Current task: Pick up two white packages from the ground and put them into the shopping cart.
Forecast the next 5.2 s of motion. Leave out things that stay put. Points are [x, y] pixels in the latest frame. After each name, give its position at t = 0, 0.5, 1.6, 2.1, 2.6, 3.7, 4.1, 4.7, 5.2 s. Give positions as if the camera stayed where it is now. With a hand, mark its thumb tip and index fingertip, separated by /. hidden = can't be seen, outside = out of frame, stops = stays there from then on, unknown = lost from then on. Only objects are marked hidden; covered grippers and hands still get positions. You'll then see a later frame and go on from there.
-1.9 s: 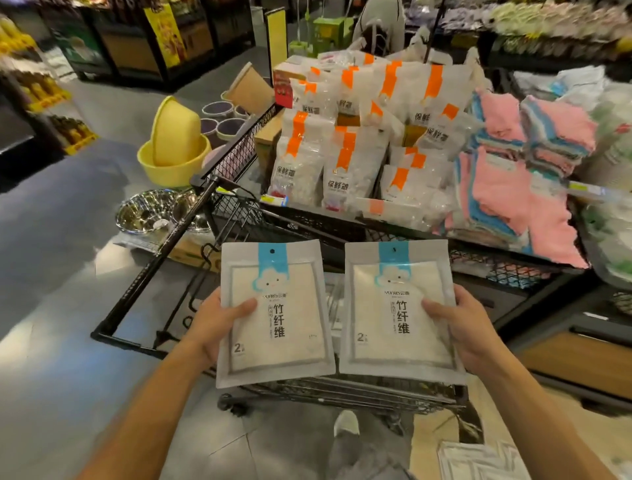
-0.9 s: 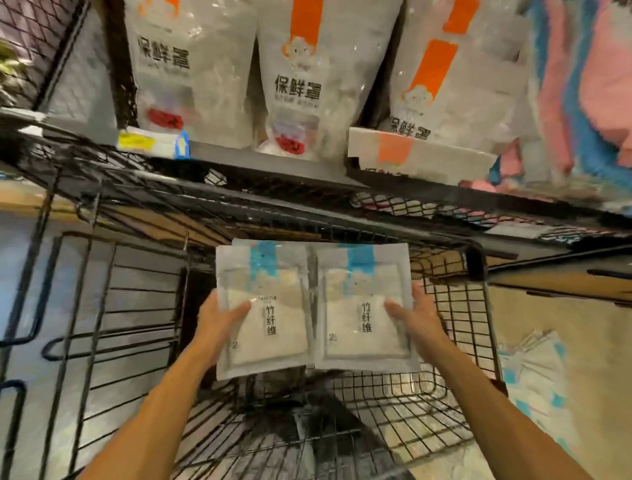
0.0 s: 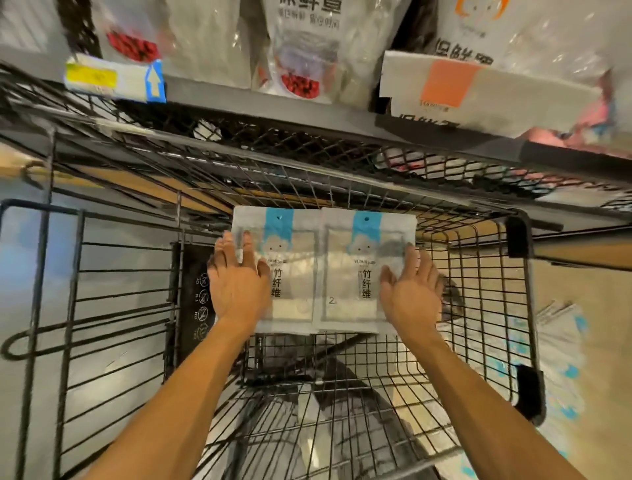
white cloth package with blue tab: [278, 269] [291, 308] stops
white cloth package with blue tab: [365, 270] [383, 301] [383, 301] [383, 301] hidden hidden hidden hidden hidden
white cloth package with blue tab: hidden hidden hidden [483, 365] [483, 365] [483, 365] [483, 365] [493, 364] [559, 380]
white cloth package with blue tab: hidden hidden hidden [490, 417] [490, 417] [490, 417] [490, 417] [503, 430] [577, 457]
left hand: [260, 261]/[243, 235] [276, 239]/[241, 192] unknown
right hand: [385, 268]/[413, 248] [442, 256]/[469, 210] unknown

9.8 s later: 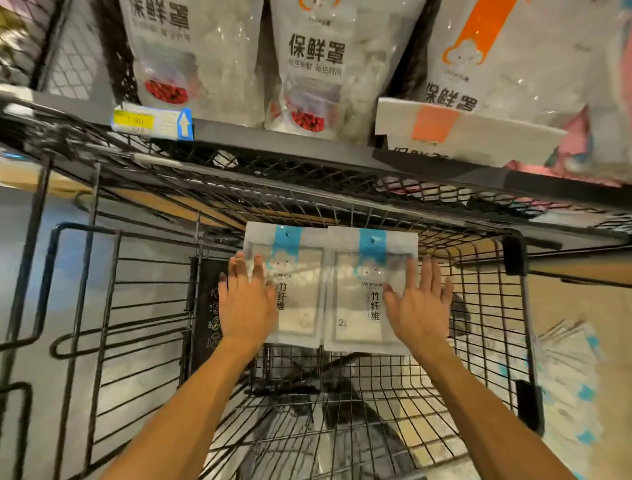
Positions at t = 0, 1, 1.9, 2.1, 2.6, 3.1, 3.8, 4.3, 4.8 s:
white cloth package with blue tab: [285, 285] [302, 339] [302, 339] hidden hidden hidden hidden hidden hidden
white cloth package with blue tab: [370, 290] [389, 318] [389, 318] [389, 318] hidden hidden hidden hidden hidden
white cloth package with blue tab: hidden hidden [485, 370] [485, 370] [485, 370] [485, 370] [485, 370] [485, 370] [507, 381]
white cloth package with blue tab: hidden hidden [502, 427] [502, 427] [502, 427] [502, 427] [502, 427] [502, 427] [519, 437]
left hand: [270, 283]/[255, 258] outside/[275, 309] outside outside outside outside [521, 385]/[518, 365] [488, 368]/[488, 345] [505, 375]/[510, 371]
right hand: [387, 283]/[415, 256] outside unknown

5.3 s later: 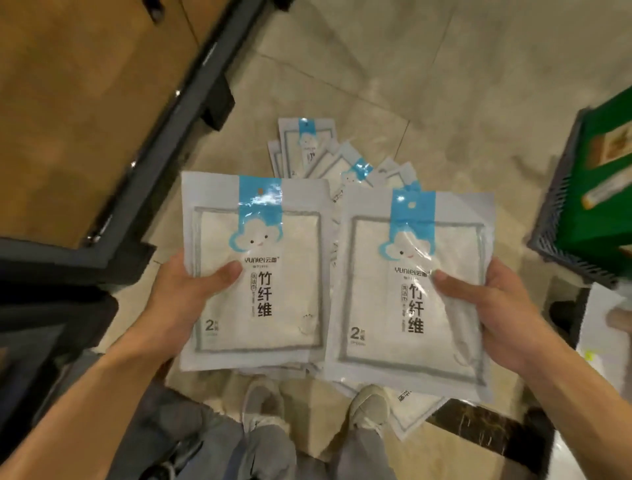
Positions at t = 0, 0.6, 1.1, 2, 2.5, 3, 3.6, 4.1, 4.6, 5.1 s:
white cloth package with blue tab: [257, 272] hidden hidden hidden hidden hidden hidden outside hidden hidden

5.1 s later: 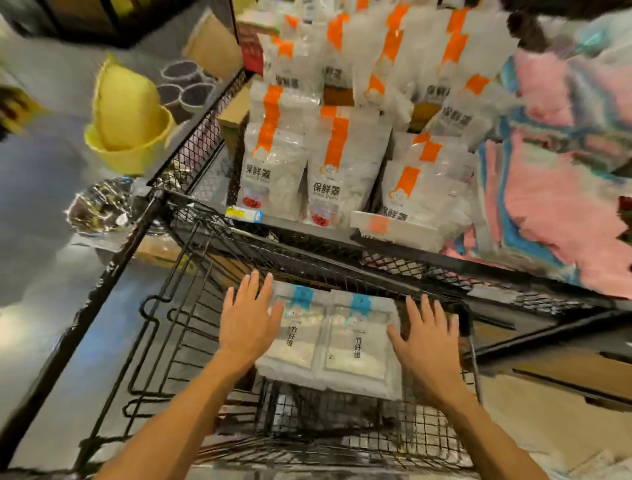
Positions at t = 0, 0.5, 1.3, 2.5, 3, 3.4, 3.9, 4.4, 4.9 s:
left hand: [277, 297]/[266, 271] [321, 326]/[314, 280] outside outside outside outside outside outside outside
right hand: [390, 320]/[411, 295] [471, 395]/[507, 360] unknown

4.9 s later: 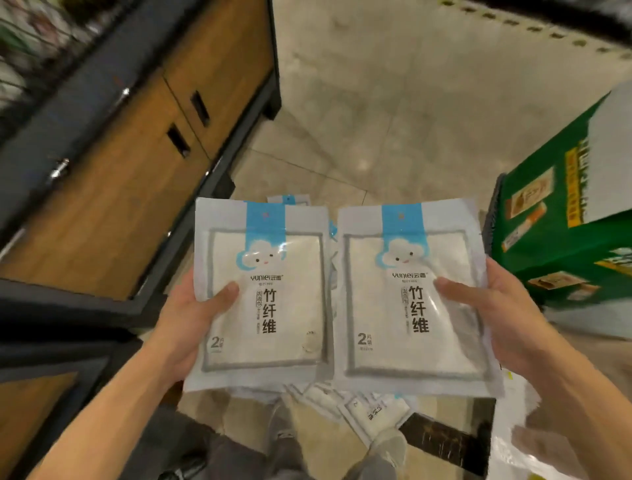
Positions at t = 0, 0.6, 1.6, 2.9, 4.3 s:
white cloth package with blue tab: [262, 294] hidden hidden hidden outside
white cloth package with blue tab: [413, 297] hidden hidden hidden outside

